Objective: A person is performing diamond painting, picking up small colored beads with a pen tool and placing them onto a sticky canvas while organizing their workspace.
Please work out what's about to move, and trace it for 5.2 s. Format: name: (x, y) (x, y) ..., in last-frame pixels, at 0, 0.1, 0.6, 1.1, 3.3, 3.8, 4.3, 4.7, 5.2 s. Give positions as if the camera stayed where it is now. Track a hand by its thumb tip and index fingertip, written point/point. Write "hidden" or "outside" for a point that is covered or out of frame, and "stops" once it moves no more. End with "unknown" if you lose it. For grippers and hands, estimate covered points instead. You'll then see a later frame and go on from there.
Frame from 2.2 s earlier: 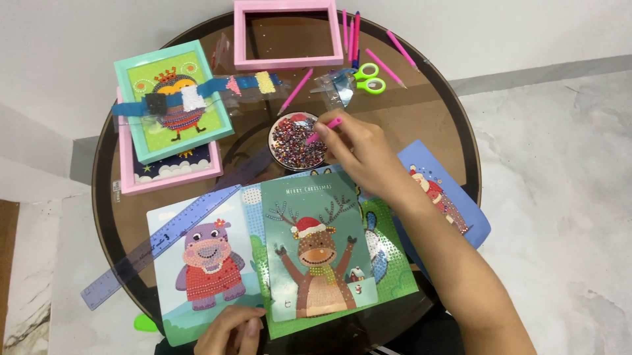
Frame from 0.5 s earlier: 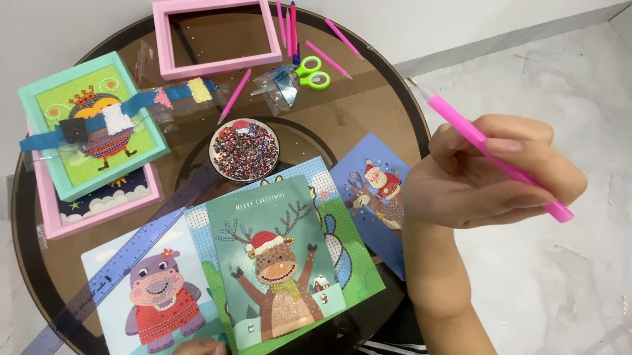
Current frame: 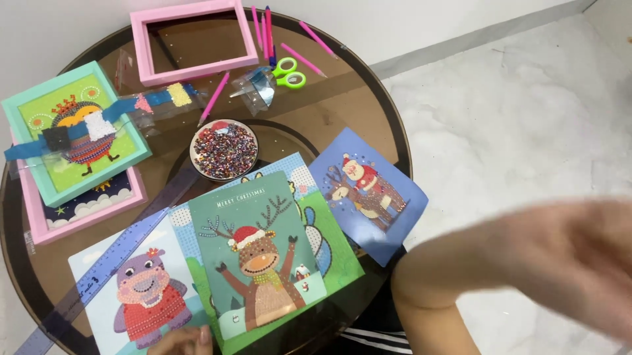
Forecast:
pink diamond painting pen: (424, 222) (424, 234) (422, 275) (411, 277) (166, 296) (212, 166) (209, 137) (204, 136) (210, 129)

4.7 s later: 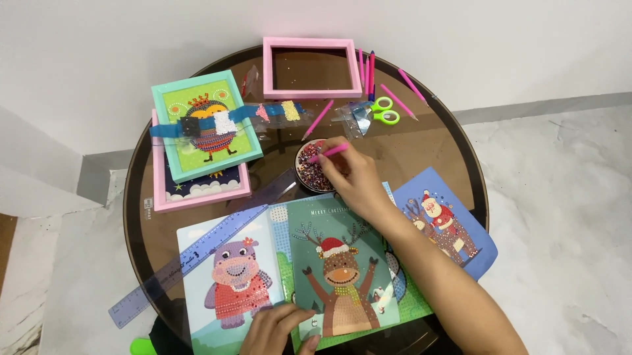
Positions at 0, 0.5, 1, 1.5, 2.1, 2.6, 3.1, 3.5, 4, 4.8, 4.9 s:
pink diamond painting pen: (329, 153) (334, 148) (340, 145) (339, 145) (339, 146) (342, 145) (370, 138) (348, 160) (331, 164) stops
right hand: (321, 161)/(321, 154) (329, 152)/(324, 148) (337, 148)/(334, 148) (336, 149)/(333, 149) (336, 149)/(333, 150) (336, 149)/(334, 148) (365, 141)/(362, 137) (338, 163)/(341, 166) (324, 169)/(321, 165) stops

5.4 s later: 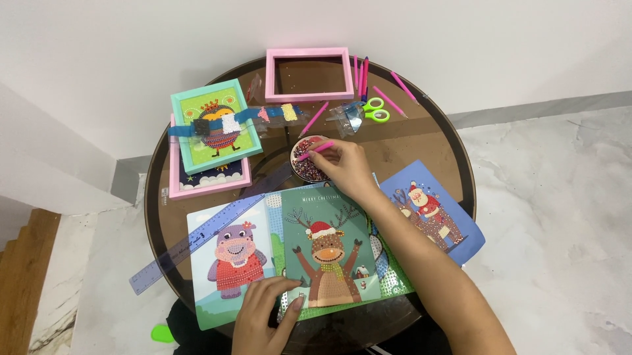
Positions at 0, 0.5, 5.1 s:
pink diamond painting pen: (316, 150) (315, 150) (430, 163)
right hand: (310, 155)/(307, 152) (309, 155)/(306, 151) (426, 163)/(420, 168)

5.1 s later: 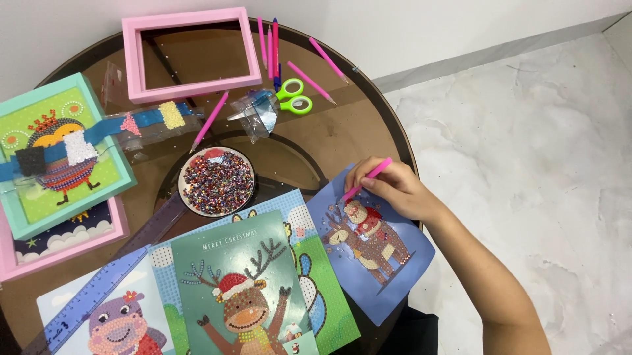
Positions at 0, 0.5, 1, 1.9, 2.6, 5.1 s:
pink diamond painting pen: (366, 179) (366, 181) (378, 166) (406, 151) (409, 143) (191, 184)
right hand: (361, 180)/(354, 188) (360, 183)/(353, 191) (378, 161)/(367, 175) (422, 132)/(389, 156) (400, 132)/(396, 141) (185, 207)/(184, 203)

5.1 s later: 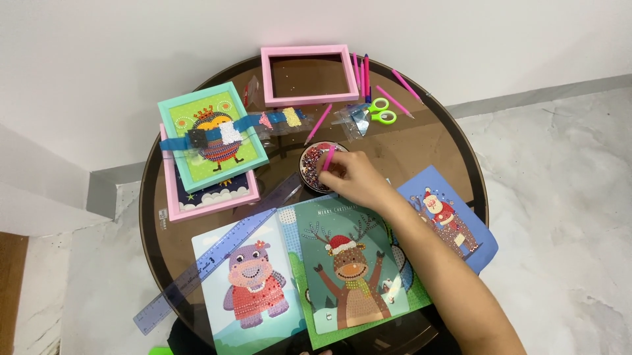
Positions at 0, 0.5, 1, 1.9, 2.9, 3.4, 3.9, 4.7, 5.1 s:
pink diamond painting pen: (328, 161) (335, 155) (355, 140) (291, 249) (275, 255) (274, 258) (274, 258) (278, 261) (294, 230)
right hand: (322, 177)/(319, 175) (329, 169)/(322, 167) (347, 146)/(340, 150) (289, 259)/(282, 263) (276, 262)/(260, 263) (274, 264)/(257, 266) (277, 264)/(258, 264) (279, 269)/(259, 270) (297, 236)/(275, 231)

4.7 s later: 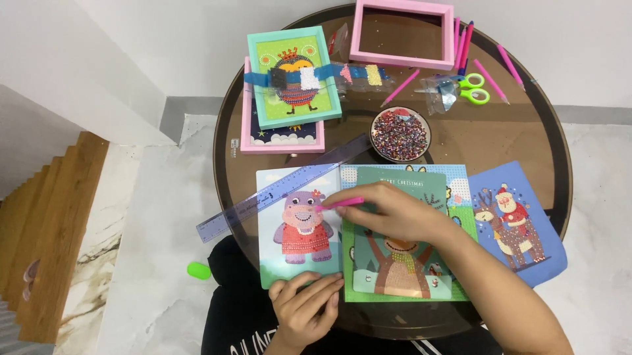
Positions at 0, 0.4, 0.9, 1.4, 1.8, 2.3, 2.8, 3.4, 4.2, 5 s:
pink diamond painting pen: (340, 204) (366, 176) (469, 128) (482, 124) (480, 127) (479, 130) (469, 132) (489, 131) (486, 131) (479, 133)
translucent blue ruler: (283, 187) (283, 187) (299, 179) (302, 186) (271, 242) (281, 248) (284, 252) (354, 272) (360, 263) (332, 245)
left hand: (334, 288)/(342, 281) (333, 303)/(336, 291) (270, 226)/(250, 202) (271, 263)/(266, 233) (281, 338)/(261, 298) (277, 350)/(265, 312) (278, 350)/(269, 312) outside/(333, 335) outside/(341, 320) (318, 343)/(314, 305)
right hand: (340, 211)/(319, 208) (369, 182)/(347, 174) (471, 132)/(452, 118) (489, 124)/(469, 113) (485, 128)/(467, 117) (483, 130)/(463, 119) (473, 133)/(457, 123) (496, 130)/(476, 120) (490, 131)/(470, 122) (486, 133)/(465, 125)

